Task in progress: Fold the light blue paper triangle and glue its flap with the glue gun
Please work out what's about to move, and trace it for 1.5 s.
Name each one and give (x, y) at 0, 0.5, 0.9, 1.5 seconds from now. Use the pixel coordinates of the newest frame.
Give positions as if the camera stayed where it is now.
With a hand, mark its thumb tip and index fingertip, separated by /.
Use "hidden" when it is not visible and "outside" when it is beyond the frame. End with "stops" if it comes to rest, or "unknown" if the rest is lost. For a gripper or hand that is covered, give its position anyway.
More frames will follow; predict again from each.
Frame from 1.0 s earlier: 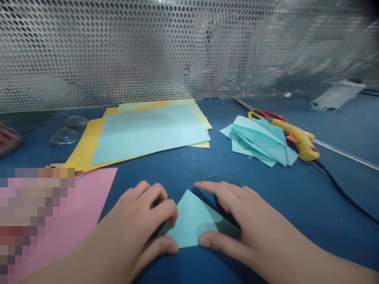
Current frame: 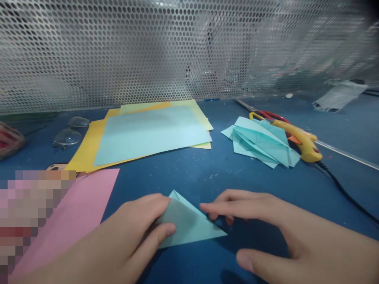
light blue paper triangle: (184, 223) (195, 236) stops
left hand: (161, 221)/(175, 213) (173, 225)/(183, 230) (184, 227)/(179, 228) (171, 231)/(179, 235)
right hand: (226, 246)/(200, 206) (217, 221)/(199, 225) (212, 217)/(201, 222) (215, 209)/(201, 225)

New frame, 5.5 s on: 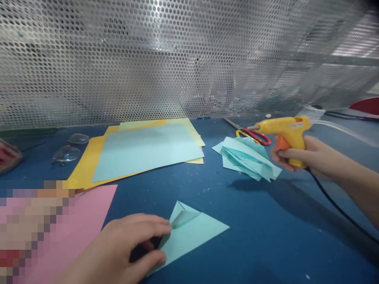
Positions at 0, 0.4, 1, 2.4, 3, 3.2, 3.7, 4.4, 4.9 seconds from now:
light blue paper triangle: (188, 231) (186, 231) (179, 236) (185, 232) stops
yellow hot glue gun: (287, 132) (245, 190) (227, 216) (247, 202) (242, 219) (237, 224) (237, 222) (244, 221) (244, 215)
left hand: (161, 247)/(171, 235) (174, 238)/(168, 228) (160, 249)/(158, 245) (160, 248)/(156, 249) stops
right hand: (262, 146)/(260, 150) (233, 206)/(242, 204) (228, 217)/(237, 218) (240, 195)/(252, 203) (237, 207)/(244, 215) (234, 210)/(243, 218) (233, 209)/(242, 219) (236, 206)/(244, 213) (238, 206)/(243, 212)

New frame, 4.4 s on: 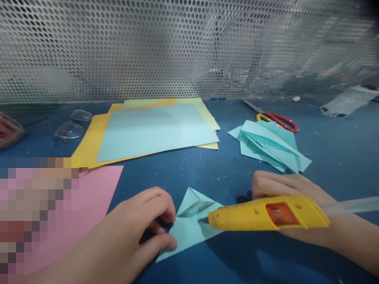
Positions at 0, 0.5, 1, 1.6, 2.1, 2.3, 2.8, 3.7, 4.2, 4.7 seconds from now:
yellow hot glue gun: (268, 215) (267, 207) (274, 211) (276, 207) (277, 203) (272, 208) (274, 222) (266, 205) (271, 205) (272, 208)
right hand: (256, 197)/(270, 206) (259, 197)/(268, 204) (260, 195)/(270, 203) (263, 191)/(272, 200) (260, 194)/(273, 202) (258, 195)/(273, 205) (254, 198)/(271, 209) (258, 195)/(271, 205) (262, 194)/(275, 203) (255, 190)/(269, 202)

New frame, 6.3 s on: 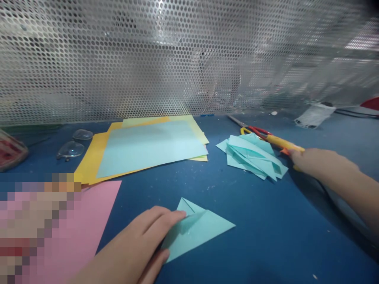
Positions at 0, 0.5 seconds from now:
left hand: (161, 242)/(190, 220) (176, 250)/(190, 234)

